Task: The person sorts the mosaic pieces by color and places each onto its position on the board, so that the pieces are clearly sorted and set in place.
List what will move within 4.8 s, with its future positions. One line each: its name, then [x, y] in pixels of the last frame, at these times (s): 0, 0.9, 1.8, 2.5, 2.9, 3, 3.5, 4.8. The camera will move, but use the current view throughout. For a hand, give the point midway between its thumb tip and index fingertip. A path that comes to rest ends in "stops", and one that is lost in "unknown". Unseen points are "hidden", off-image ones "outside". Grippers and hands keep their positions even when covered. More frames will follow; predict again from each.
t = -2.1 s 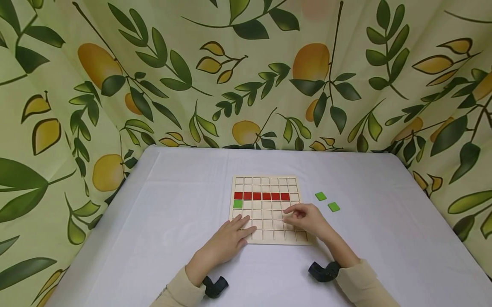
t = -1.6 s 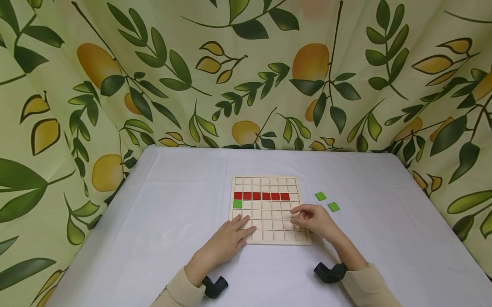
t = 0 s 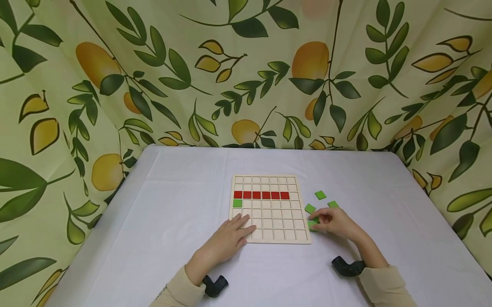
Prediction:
green square tile: [312, 225] [313, 226] [314, 222] [311, 218] [305, 215] [303, 214] [295, 210] [280, 205]
right hand: [313, 227] [319, 230] [321, 227] [317, 222] [312, 219] [311, 218] [303, 215] [286, 209]

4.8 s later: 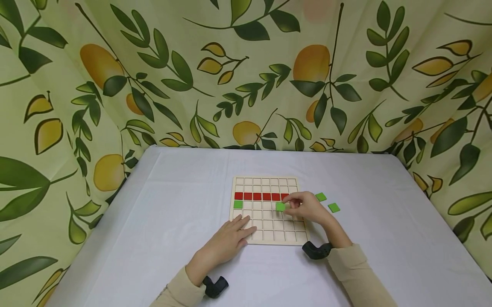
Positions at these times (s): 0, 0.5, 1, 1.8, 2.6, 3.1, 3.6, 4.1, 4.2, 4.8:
green square tile: [281, 206] [275, 204] [268, 204] [258, 204] [251, 204] [249, 203] stops
right hand: [287, 211] [280, 208] [273, 208] [263, 207] [255, 207] stops

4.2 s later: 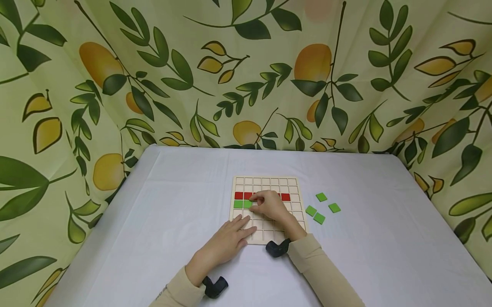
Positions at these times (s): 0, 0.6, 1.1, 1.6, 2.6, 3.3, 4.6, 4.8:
right hand: [251, 207] [255, 208] [261, 210] [268, 213] [286, 217] [303, 219] [325, 221] [327, 221]

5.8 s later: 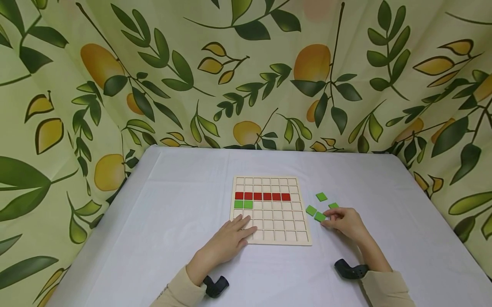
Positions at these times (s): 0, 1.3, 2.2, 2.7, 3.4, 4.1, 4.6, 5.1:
green square tile: [320, 217] [312, 213] [304, 209] [299, 208] [290, 206] [281, 204] [276, 203] [271, 202]
right hand: [328, 222] [319, 216] [311, 213] [305, 212] [296, 209] [286, 207] [281, 206] [275, 206]

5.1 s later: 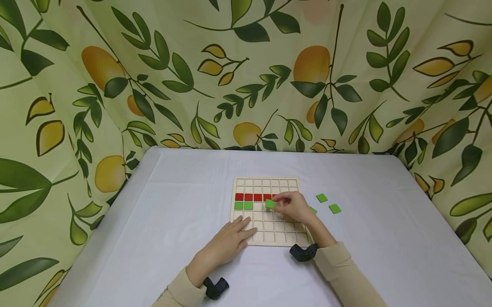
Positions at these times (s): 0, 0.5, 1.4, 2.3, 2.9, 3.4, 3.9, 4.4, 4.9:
green square tile: [271, 204] [265, 204] [260, 205] stops
right hand: [276, 207] [270, 208] [264, 207] [262, 207] [262, 208] [262, 207] [265, 208] [268, 211] [276, 212]

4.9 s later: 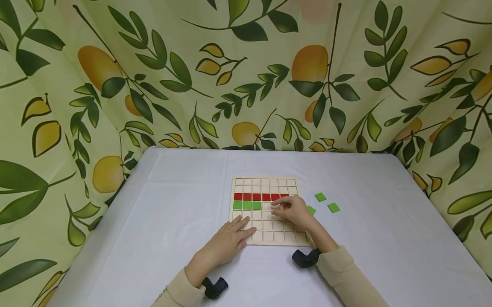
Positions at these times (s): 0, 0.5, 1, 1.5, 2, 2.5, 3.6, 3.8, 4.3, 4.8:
right hand: [275, 211] [282, 213] [292, 212] [300, 211] [306, 211] [310, 211] [315, 213] stops

